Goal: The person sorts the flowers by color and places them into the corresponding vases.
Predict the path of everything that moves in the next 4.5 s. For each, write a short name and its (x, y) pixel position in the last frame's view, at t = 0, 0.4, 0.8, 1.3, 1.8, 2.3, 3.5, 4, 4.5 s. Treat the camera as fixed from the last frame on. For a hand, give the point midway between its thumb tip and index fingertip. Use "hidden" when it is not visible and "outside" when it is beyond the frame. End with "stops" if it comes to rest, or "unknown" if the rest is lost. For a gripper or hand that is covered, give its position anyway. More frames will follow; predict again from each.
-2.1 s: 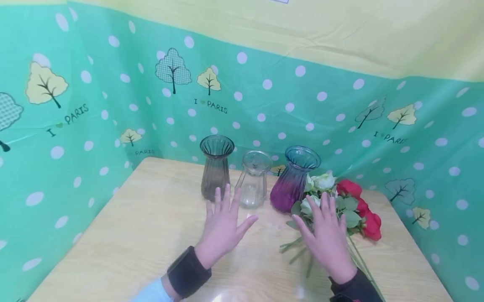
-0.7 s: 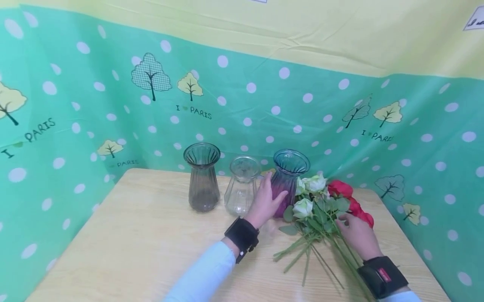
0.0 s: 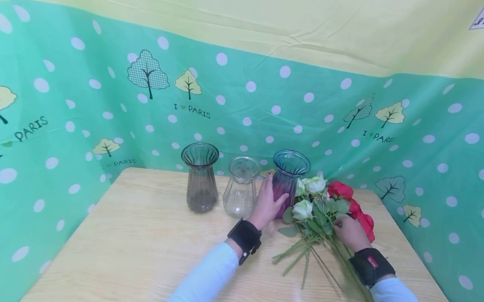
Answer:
white rose: (316, 185) (330, 167) (408, 151) (464, 168) (446, 133) (396, 113) (293, 113) stops
right hand: (334, 227) (345, 212) (358, 183) (385, 160) (361, 147) (330, 144) (282, 158) (286, 155) (328, 170)

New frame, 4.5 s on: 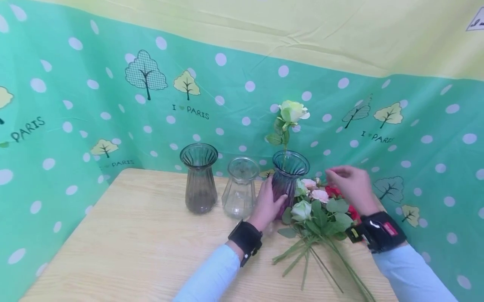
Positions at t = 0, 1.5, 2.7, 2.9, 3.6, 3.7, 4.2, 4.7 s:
white rose: (301, 211) (301, 211) (335, 172) (362, 156) (458, 151) (464, 152) (475, 144) (440, 137)
right hand: (326, 171) (329, 240) (340, 209) (354, 193) (395, 160) (399, 158) (407, 149) (375, 145)

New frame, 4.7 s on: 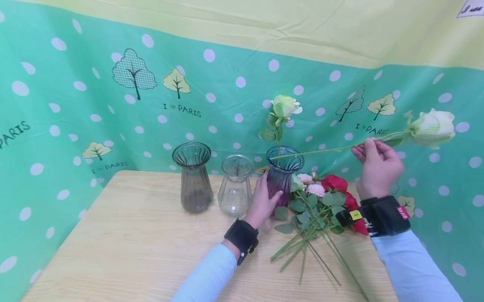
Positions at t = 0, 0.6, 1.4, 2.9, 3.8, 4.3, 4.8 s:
white rose: (433, 128) (402, 111) (341, 116) (304, 118) stops
white rose: (296, 183) (296, 183) (296, 183) (296, 183) (296, 183) (297, 182) (320, 162)
right hand: (368, 138) (349, 134) (313, 141) (319, 159) (311, 207) (311, 206) (330, 191)

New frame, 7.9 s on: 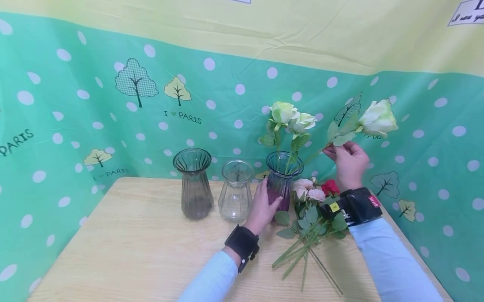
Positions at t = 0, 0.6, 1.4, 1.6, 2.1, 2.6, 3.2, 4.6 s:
white rose: (378, 119) (340, 124) (336, 128) (332, 128) (335, 134) stops
right hand: (334, 137) (308, 148) (306, 152) (305, 155) (306, 157) (327, 176) (330, 216) (322, 216)

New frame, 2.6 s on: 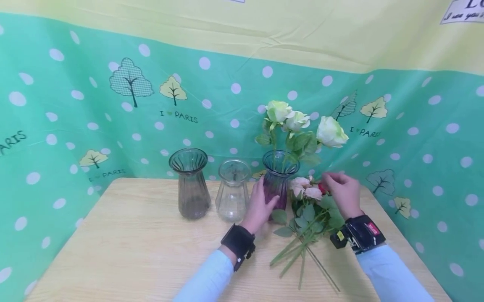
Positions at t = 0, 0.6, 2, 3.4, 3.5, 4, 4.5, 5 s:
red rose: (323, 187) (323, 187) (329, 184) (381, 169) (385, 168) (383, 165) (366, 156) (346, 148)
left hand: (267, 186) (253, 191) (226, 190) stops
right hand: (322, 174) (327, 214) (319, 214) (338, 182) (338, 179) (324, 174) (303, 172) (290, 169)

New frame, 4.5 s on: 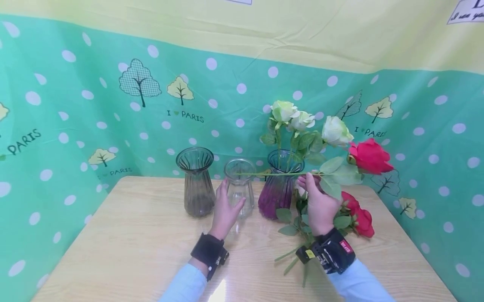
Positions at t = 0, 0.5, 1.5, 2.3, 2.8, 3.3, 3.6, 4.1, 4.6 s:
red rose: (371, 157) (353, 149) (304, 127) (263, 122) (247, 121) (247, 115) (252, 114) stops
right hand: (308, 171) (295, 168) (270, 161) (248, 166) (241, 164) (236, 159) (234, 157) (237, 156) (241, 160)

